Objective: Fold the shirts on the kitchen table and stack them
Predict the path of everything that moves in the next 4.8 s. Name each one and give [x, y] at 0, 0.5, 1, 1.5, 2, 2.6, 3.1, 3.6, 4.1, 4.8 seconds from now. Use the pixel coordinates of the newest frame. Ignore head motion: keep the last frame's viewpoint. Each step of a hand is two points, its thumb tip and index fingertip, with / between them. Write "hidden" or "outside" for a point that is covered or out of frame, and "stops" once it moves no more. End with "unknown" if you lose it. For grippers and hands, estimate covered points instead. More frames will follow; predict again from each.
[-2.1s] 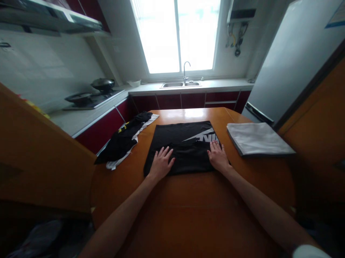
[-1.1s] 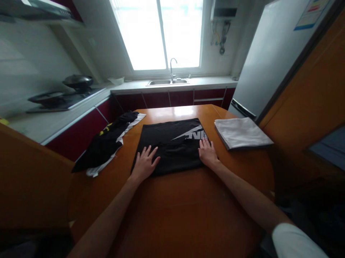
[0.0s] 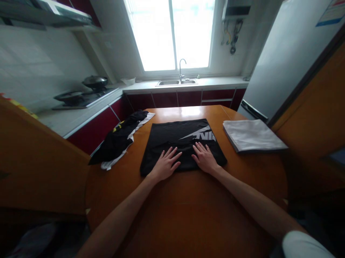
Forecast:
black Nike T-shirt: [183, 145] [183, 145] [183, 145] [183, 145] [183, 145] [183, 145] [183, 147] [182, 146] [183, 160] [194, 198]
left hand: [179, 163]/[182, 153] [181, 165]/[182, 153] [181, 165]/[181, 153] [169, 157]/[169, 149] [164, 157]/[163, 149] [144, 172]/[146, 166] [140, 177]/[147, 173] [141, 176]/[146, 174] [129, 195]/[133, 190] [116, 214]/[121, 210]
right hand: [193, 155]/[193, 146] [187, 163]/[186, 152] [202, 151]/[205, 143] [204, 150]/[207, 142] [204, 151]/[206, 143] [219, 157]/[217, 156] [226, 164]/[220, 162] [225, 163]/[220, 163] [236, 176]/[232, 177] [267, 189]/[263, 190]

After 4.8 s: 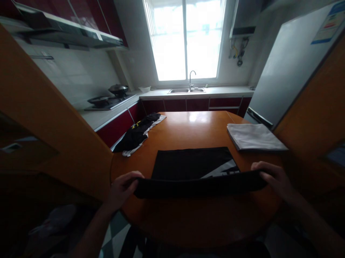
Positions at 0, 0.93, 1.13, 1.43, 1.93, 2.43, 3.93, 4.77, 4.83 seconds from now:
black Nike T-shirt: [196, 173] [195, 165] [195, 168] stops
left hand: [138, 180]/[141, 179] [161, 148]/[161, 149] [161, 151]/[162, 152] [163, 149]/[163, 146] [193, 160]/[192, 151] [194, 161]/[195, 152] [193, 163]/[197, 155] [194, 163]/[197, 155] unknown
right hand: [258, 173]/[255, 174] [225, 146]/[223, 147] [223, 147]/[221, 148] [222, 147]/[221, 146] [195, 158]/[196, 149] [197, 157]/[199, 149] [199, 167]/[201, 156] [208, 156]/[210, 147] [205, 157]/[208, 147]

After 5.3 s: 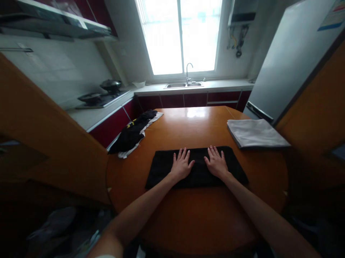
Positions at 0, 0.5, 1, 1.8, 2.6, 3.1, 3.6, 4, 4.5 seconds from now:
black Nike T-shirt: [197, 168] [197, 168] [197, 168] [195, 168] [213, 167] [212, 167] [218, 162] [218, 164] [217, 166]
left hand: [194, 160]/[190, 151] [164, 157]/[159, 150] [158, 160]/[154, 161] [160, 161]/[159, 160] [204, 163]/[200, 143] [195, 156]/[198, 154] [199, 163]/[204, 161] [204, 169]/[210, 163] [206, 174]/[211, 165]

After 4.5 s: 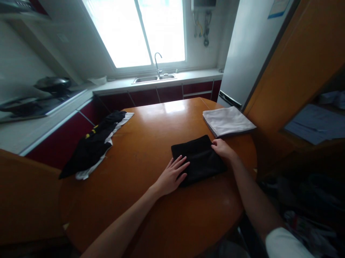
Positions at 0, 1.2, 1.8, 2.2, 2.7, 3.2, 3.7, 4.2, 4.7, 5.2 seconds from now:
left hand: [186, 174]/[191, 163] [184, 182]/[195, 167] [180, 181]/[195, 166] [180, 183]/[198, 166] [192, 180]/[191, 163] [188, 161]/[185, 149] [172, 150]/[173, 145] [170, 149]/[171, 149] [171, 147]/[174, 145] [187, 159]/[185, 146]
right hand: [212, 146]/[211, 148] [199, 144]/[202, 136] stops

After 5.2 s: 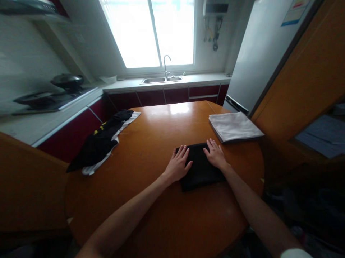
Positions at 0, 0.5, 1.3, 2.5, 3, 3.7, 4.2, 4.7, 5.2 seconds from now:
black Nike T-shirt: [199, 166] [199, 166] [202, 162] [227, 136] [234, 108] [236, 120] [234, 123] [233, 127] [233, 127]
left hand: [192, 162]/[190, 149] [198, 181]/[201, 165] [194, 178]/[199, 170] [187, 168]/[192, 158] [186, 167]/[189, 157] [185, 167]/[188, 156] [185, 166]/[189, 159] [186, 165]/[190, 159] [165, 152]/[165, 145]
right hand: [205, 148]/[207, 140] [205, 148]/[207, 140] [216, 153]/[218, 155] [226, 120]/[222, 114] [237, 93]/[233, 89] [248, 114]/[244, 111] [244, 112]/[244, 110] [230, 115]/[233, 111] [185, 146]/[184, 139]

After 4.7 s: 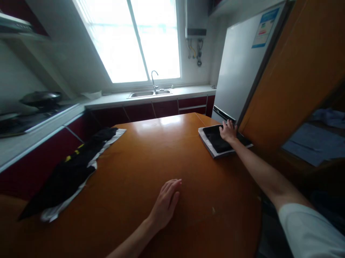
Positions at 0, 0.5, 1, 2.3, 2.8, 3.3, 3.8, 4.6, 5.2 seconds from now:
black shirt with yellow print: [72, 167] [72, 167] [72, 167] [77, 164] [120, 174] [132, 180] [169, 159] [167, 154] [167, 156]
white shirt: [93, 164] [93, 164] [93, 164] [93, 164] [93, 164] [93, 164] [77, 195] [79, 183] [85, 174]
left hand: [176, 192]/[181, 183] [152, 176]/[153, 167] [159, 180]/[157, 170] [56, 184]/[62, 180] [158, 173]/[160, 170] [99, 176]/[102, 168] [103, 177]/[98, 172] [113, 163]/[111, 159] [120, 157]/[123, 153]
right hand: [219, 128]/[222, 123] [175, 165]/[175, 157] [175, 171]/[176, 162] [175, 170]/[176, 162] [179, 163]/[178, 159] [157, 194]/[151, 184] [189, 156]/[189, 155] [175, 166]/[174, 162] [183, 158]/[186, 164]

